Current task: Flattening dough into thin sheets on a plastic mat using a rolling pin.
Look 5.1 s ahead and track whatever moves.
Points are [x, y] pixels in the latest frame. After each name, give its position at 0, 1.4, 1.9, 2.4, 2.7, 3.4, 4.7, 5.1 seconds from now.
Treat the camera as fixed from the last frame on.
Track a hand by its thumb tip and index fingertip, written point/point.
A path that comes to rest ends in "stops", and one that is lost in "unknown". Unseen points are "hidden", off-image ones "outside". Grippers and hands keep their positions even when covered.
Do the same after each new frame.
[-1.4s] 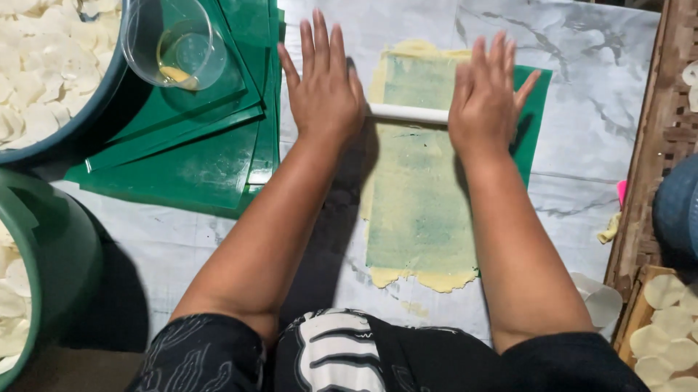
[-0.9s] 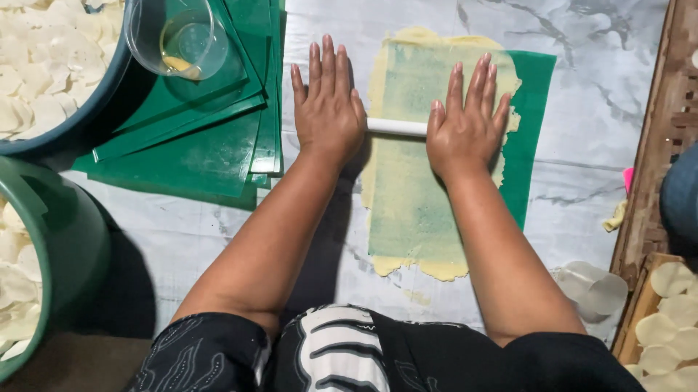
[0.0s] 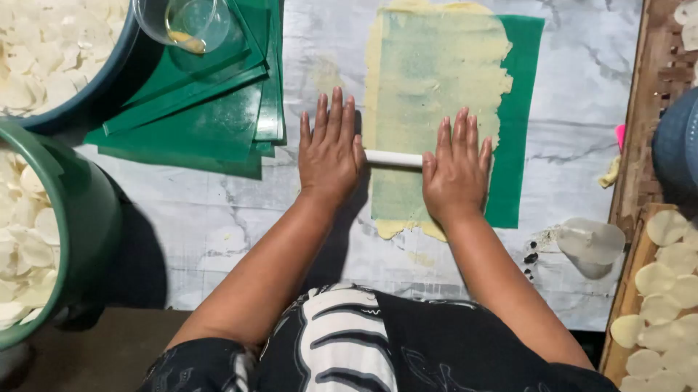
white rolling pin: [395, 159] [405, 201] [400, 225] [407, 224] [411, 220] [409, 222] [485, 180] [503, 168]
strip of yellow dough: hidden outside outside outside outside outside [494, 141] [494, 141]
left hand: [357, 137]/[348, 96] [363, 192]/[349, 155] [352, 228]/[357, 197] [355, 229]/[359, 204] [355, 226]/[359, 202] [361, 229]/[361, 204] [422, 190]/[422, 173] [444, 171]/[455, 158]
right hand: [427, 152]/[446, 116] [409, 209]/[438, 172] [460, 238]/[458, 220] outside outside outside [598, 178]/[610, 163] [580, 250]/[606, 217]

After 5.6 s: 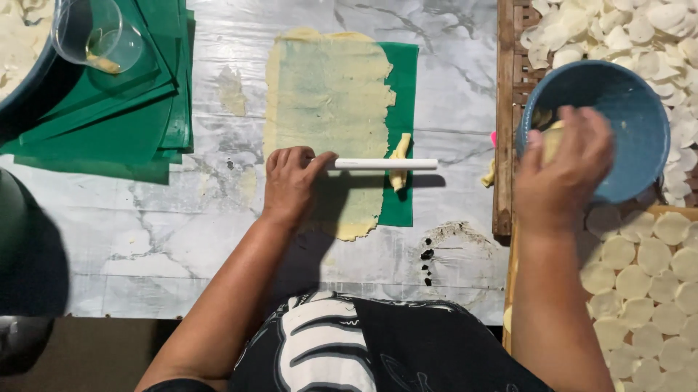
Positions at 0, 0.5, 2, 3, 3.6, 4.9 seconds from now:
white rolling pin: [369, 164] [387, 160] [395, 158] [389, 165] [381, 171] [445, 149]
small translucent plastic cup: [561, 139] [561, 114] stops
strip of yellow dough: [400, 158] [400, 158] [400, 158] [400, 158] [391, 144] [396, 152]
left hand: [314, 173]/[333, 155] [349, 160]/[353, 138] [361, 133]/[355, 97] [359, 146]/[350, 112] [363, 174]/[370, 162] [379, 166]/[372, 141]
right hand: [525, 139]/[549, 120] [420, 148]/[426, 164] [427, 145]/[434, 119] [411, 163]/[430, 135] [393, 145]/[403, 142] [453, 187]/[460, 187]

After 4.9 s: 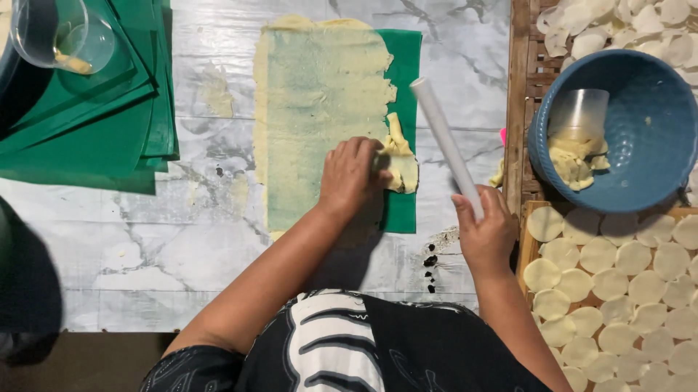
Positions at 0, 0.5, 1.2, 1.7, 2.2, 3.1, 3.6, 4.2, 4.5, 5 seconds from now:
white rolling pin: [452, 152] [394, 179] [389, 196] [400, 167] [394, 157] [395, 191] [392, 197] [393, 159] [388, 177] [385, 193]
strip of yellow dough: [398, 156] [398, 144] [398, 144] [398, 144] [398, 144] [398, 144] [398, 144] [398, 144] [398, 144] [391, 130]
left hand: [380, 169]/[372, 144] [357, 145]/[346, 110] [354, 172]/[344, 136] [356, 137]/[350, 95] [356, 129]/[344, 89] [356, 175]/[347, 137] [357, 183]/[347, 148] [351, 105]/[338, 68] [353, 143]/[343, 105] [365, 194]/[366, 177]
right hand: [459, 194]/[467, 193] [414, 175]/[433, 141] [413, 189]/[435, 155] [415, 175]/[429, 145] [419, 144]/[440, 115] [427, 181]/[443, 152] [422, 190]/[436, 160] [420, 119]/[435, 87] [416, 162]/[431, 130] [393, 123]/[396, 107]

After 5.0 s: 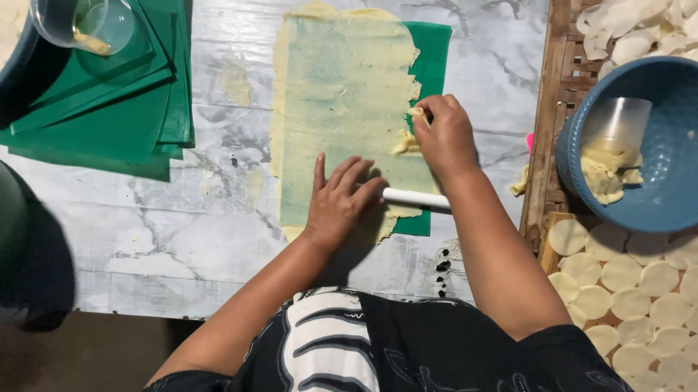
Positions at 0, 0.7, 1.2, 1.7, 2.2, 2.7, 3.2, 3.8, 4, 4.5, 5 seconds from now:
white rolling pin: [401, 196] [417, 154] [418, 145] [416, 145] [409, 155] [403, 190] [404, 190] [404, 217] [402, 229] [403, 218] [409, 159]
left hand: [381, 195]/[383, 178] [395, 144]/[399, 127] [388, 118]/[378, 82] [380, 118]/[368, 80] [372, 111]/[355, 75] [367, 183]/[357, 146] [365, 173]/[353, 137] [373, 202]/[364, 166] [372, 231]/[370, 193] [361, 222]/[364, 195] [374, 105]/[360, 71]
right hand: [414, 123]/[419, 106] [445, 141]/[449, 118] [432, 114]/[443, 75] [430, 112]/[447, 73] [438, 114]/[465, 80] [430, 183]/[450, 149] [436, 175]/[457, 148] [435, 202]/[445, 169] [433, 227]/[451, 197] [428, 232]/[445, 203] [432, 107]/[459, 73]

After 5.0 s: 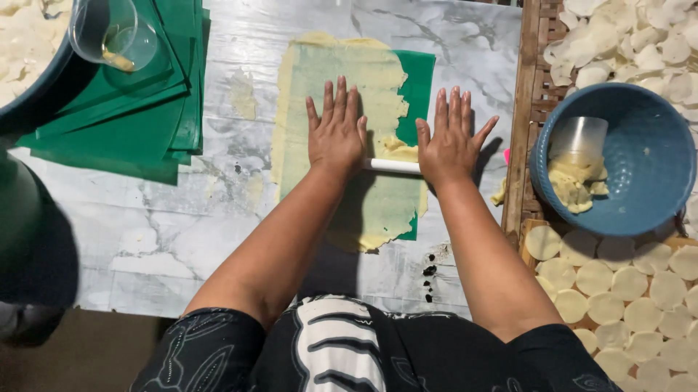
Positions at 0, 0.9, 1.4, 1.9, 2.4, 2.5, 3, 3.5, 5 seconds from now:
white rolling pin: [397, 167] [404, 145] [404, 143] [403, 145] [393, 160] [392, 163] [380, 164] [385, 187] [384, 208]
left hand: [365, 117]/[353, 87] [375, 106]/[367, 71] [374, 114]/[365, 80] [374, 113]/[363, 81] [361, 117]/[352, 91] [355, 115]/[346, 90] [345, 124]/[332, 89] [349, 142]/[332, 108] [371, 191]/[357, 148]
right hand: [418, 120]/[441, 91] [433, 129]/[447, 117] [430, 131]/[450, 100] [429, 126]/[450, 98] [422, 161]/[442, 165] [419, 160]/[440, 170] [412, 141]/[436, 110] [421, 147]/[449, 119] [360, 254]/[360, 245]

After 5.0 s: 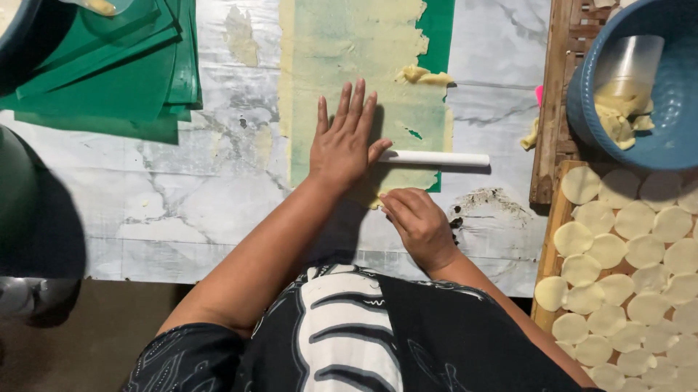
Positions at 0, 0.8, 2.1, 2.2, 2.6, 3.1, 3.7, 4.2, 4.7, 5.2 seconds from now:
white rolling pin: [406, 157] [407, 169] [414, 115] [414, 114] [411, 129] [411, 147] [410, 144] [415, 109] [411, 136] [407, 171]
small dough scrap: [380, 201] [415, 127] [409, 130] [409, 130] [409, 130] hidden hidden hidden hidden hidden
left hand: [391, 139]/[373, 91] [383, 168]/[382, 128] [393, 92]/[385, 58] [390, 91]/[382, 54] [386, 127]/[378, 90] [377, 160]/[378, 123] [379, 153]/[375, 117] [388, 79]/[378, 46] [375, 80]/[356, 41] [373, 159]/[367, 122]
right hand: [383, 205]/[383, 196] [421, 136]/[416, 133] [442, 94]/[462, 57] [438, 92]/[461, 55] [430, 119]/[456, 87] [426, 163]/[455, 126] [430, 149]/[458, 115] [435, 75]/[464, 38] [456, 79]/[478, 47] [440, 164]/[461, 131]

